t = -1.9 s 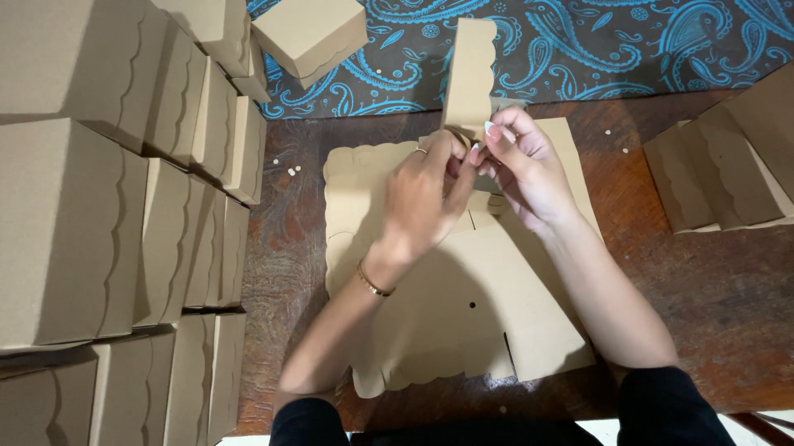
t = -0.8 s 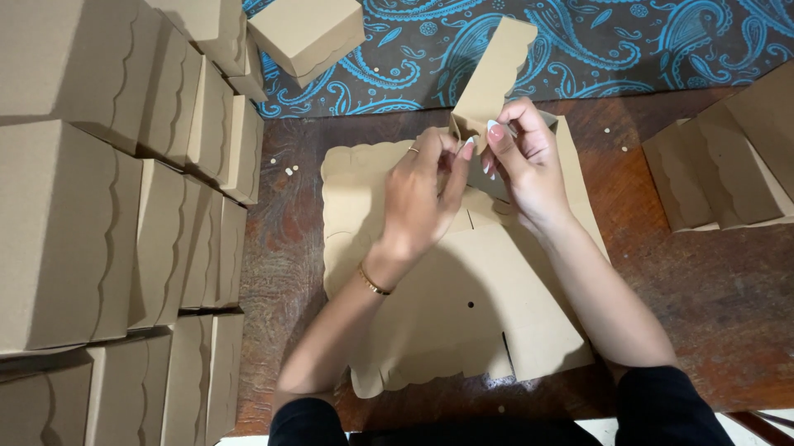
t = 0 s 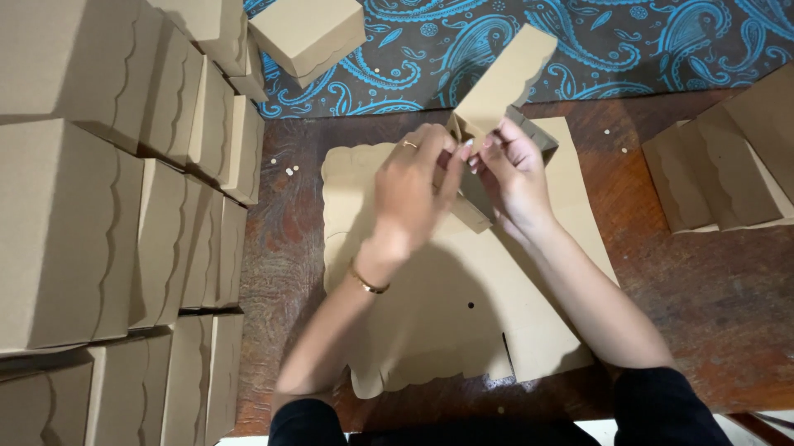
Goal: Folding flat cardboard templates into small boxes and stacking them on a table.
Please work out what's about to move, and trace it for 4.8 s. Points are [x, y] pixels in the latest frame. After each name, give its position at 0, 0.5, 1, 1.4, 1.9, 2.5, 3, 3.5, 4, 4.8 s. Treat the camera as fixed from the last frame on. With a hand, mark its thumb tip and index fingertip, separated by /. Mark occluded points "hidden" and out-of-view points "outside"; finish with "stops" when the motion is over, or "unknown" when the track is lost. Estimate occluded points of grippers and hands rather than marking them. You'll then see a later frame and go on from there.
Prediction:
brown cardboard box with scalloped lid: [493, 139] [497, 140] [490, 135] [489, 136] [489, 137] [490, 141] [484, 135] [488, 140] [471, 149] [470, 178]
left hand: [462, 150]/[451, 153] [475, 156]/[463, 153] [483, 172]/[450, 125] [481, 175]/[481, 125] [485, 179]/[481, 134] [486, 183]/[480, 137] [472, 162]/[443, 89] [457, 154]/[440, 93] [395, 147]/[405, 101] [395, 215]/[432, 153]
right hand: [484, 138]/[478, 132] [486, 139]/[487, 146] [478, 140]/[472, 134] [475, 153]/[465, 140] [472, 160]/[458, 140] [474, 171]/[461, 142] [460, 161]/[468, 163] [521, 117]/[526, 123] [528, 136]/[534, 119] [530, 183]/[519, 138]

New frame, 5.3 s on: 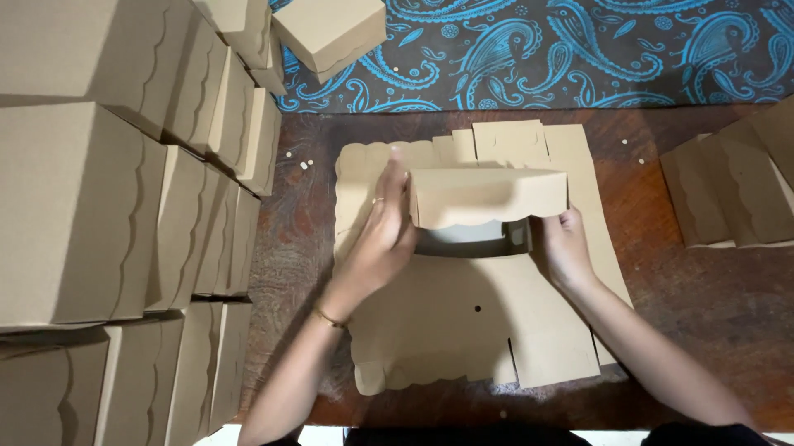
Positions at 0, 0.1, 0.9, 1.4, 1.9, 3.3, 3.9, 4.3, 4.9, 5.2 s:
brown cardboard box with scalloped lid: [484, 211] [476, 213] [463, 202] [467, 218] [466, 234] [469, 228] stops
left hand: [405, 224]/[406, 158] [404, 226]/[395, 165] [417, 220]/[385, 176] [399, 217]/[391, 176] [381, 235]/[404, 203] [421, 249]/[402, 180] [413, 240]/[403, 181] [423, 238]/[398, 176] [419, 232]/[404, 182] [419, 231]/[403, 183]
right hand: [538, 194]/[528, 178] [537, 203]/[522, 198] [511, 214]/[506, 207] [538, 208]/[519, 195] [520, 228]/[513, 192] [528, 247]/[521, 180] [516, 240]/[523, 180] [507, 236]/[520, 179] stops

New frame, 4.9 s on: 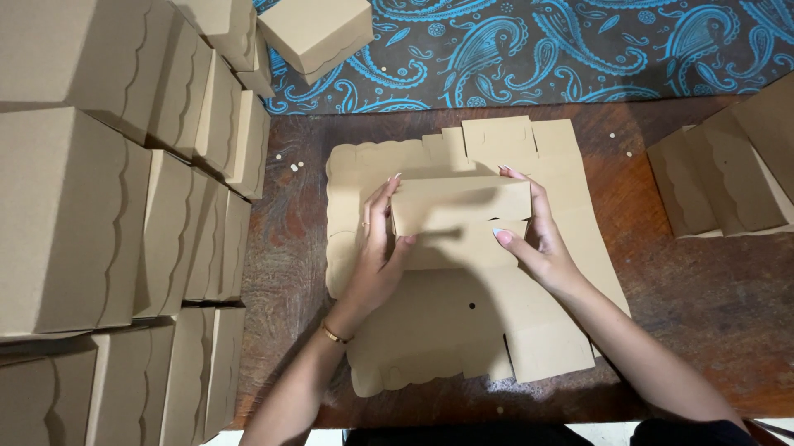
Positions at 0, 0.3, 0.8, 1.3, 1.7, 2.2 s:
brown cardboard box with scalloped lid: [460, 222] [459, 221] [458, 219] [457, 220] [462, 231] [465, 239]
left hand: [411, 230]/[394, 180] [411, 229]/[394, 181] [438, 247]/[398, 182] [441, 267]/[398, 184] [390, 260]/[403, 192] [400, 257]/[410, 205]
right hand: [498, 232]/[511, 172] [497, 233]/[511, 171] [495, 228]/[508, 175] [495, 284]/[505, 181] [497, 251]/[511, 188] [493, 242]/[507, 204]

